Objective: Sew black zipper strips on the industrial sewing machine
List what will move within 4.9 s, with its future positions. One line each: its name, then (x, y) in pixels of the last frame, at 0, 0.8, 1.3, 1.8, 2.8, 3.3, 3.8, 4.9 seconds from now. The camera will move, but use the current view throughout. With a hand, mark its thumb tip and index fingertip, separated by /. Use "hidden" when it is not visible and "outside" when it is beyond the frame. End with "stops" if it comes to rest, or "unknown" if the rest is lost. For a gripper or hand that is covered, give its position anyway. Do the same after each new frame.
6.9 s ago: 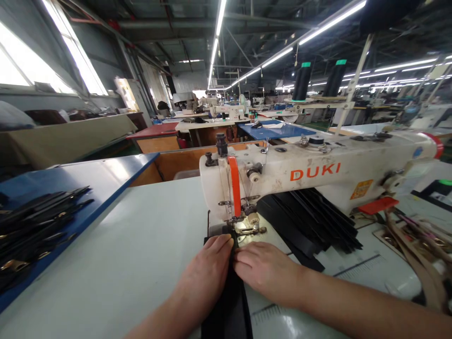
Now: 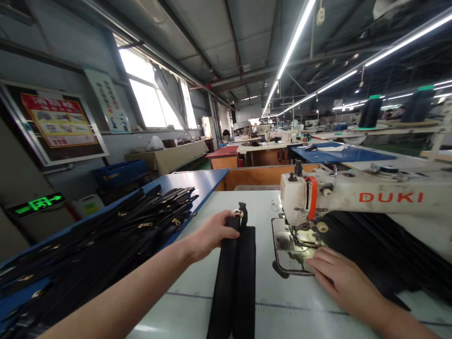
black zipper panel with gold slider: (234, 278) (260, 273) (256, 271) (254, 266) (263, 267) (260, 274) (275, 280) (275, 295)
black fabric strip: hidden hidden hidden hidden (377, 263) (328, 269) (273, 276) (271, 286)
left hand: (243, 236)/(244, 232) (270, 232)/(270, 232) (271, 227)/(267, 225) (265, 213)/(261, 212) (269, 275)/(278, 252) unknown
right hand: (315, 267)/(308, 273) (281, 310)/(274, 301) (279, 310)/(274, 299) unknown

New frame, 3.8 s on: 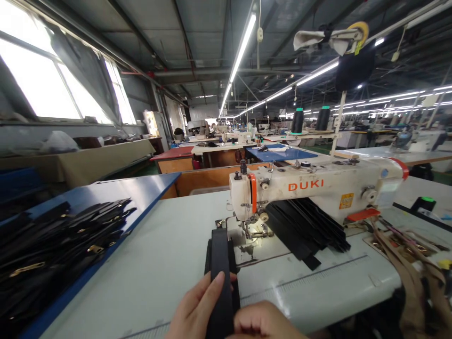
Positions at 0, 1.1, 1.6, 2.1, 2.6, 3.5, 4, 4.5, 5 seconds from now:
black zipper panel with gold slider: (232, 282) (233, 298) (239, 308) (243, 315) (233, 297) (232, 301) (235, 306) (236, 306) (237, 312)
black fabric strip: (220, 281) (222, 291) (233, 297) (241, 294) (246, 285) (246, 279) (247, 284) (246, 288) (247, 293)
left hand: (216, 287)/(231, 277) (214, 278)/(228, 255) (223, 277)/(240, 253) (229, 271)/(245, 257) (231, 268)/(248, 256) (231, 266)/(249, 255) (233, 268)/(250, 255) (232, 264)/(250, 254) (241, 265)/(249, 255)
right hand: outside (234, 306)/(229, 299) (243, 285)/(240, 274) (249, 296)/(246, 284) (245, 307)/(249, 301) (246, 304)/(253, 303) (246, 308)/(253, 304) (252, 298)/(249, 285) (249, 281)/(251, 279)

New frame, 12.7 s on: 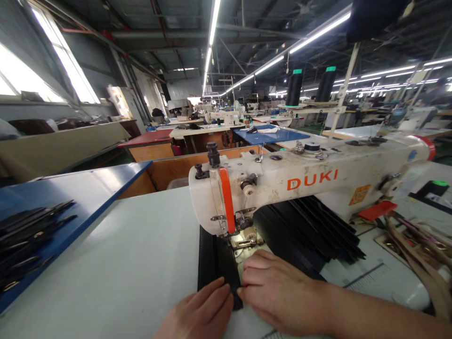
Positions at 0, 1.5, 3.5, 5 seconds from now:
black zipper panel with gold slider: (215, 268) (182, 296) hidden hidden
black fabric strip: (227, 268) (197, 292) hidden hidden
left hand: (219, 315)/(235, 297) (174, 338)/outside unknown
right hand: (245, 304)/(250, 305) (248, 299)/(235, 302) (252, 284)/(246, 299) (293, 263)/(284, 252)

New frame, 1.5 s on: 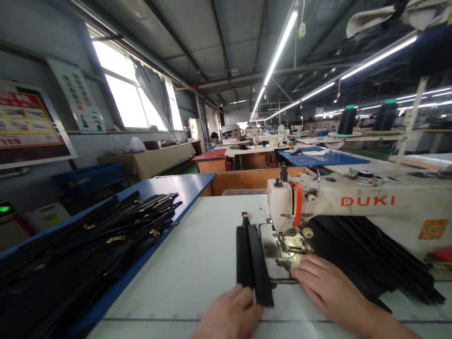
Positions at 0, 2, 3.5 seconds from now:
right hand: (304, 276)/(292, 278) (305, 273)/(300, 282) (345, 271)/(336, 261)

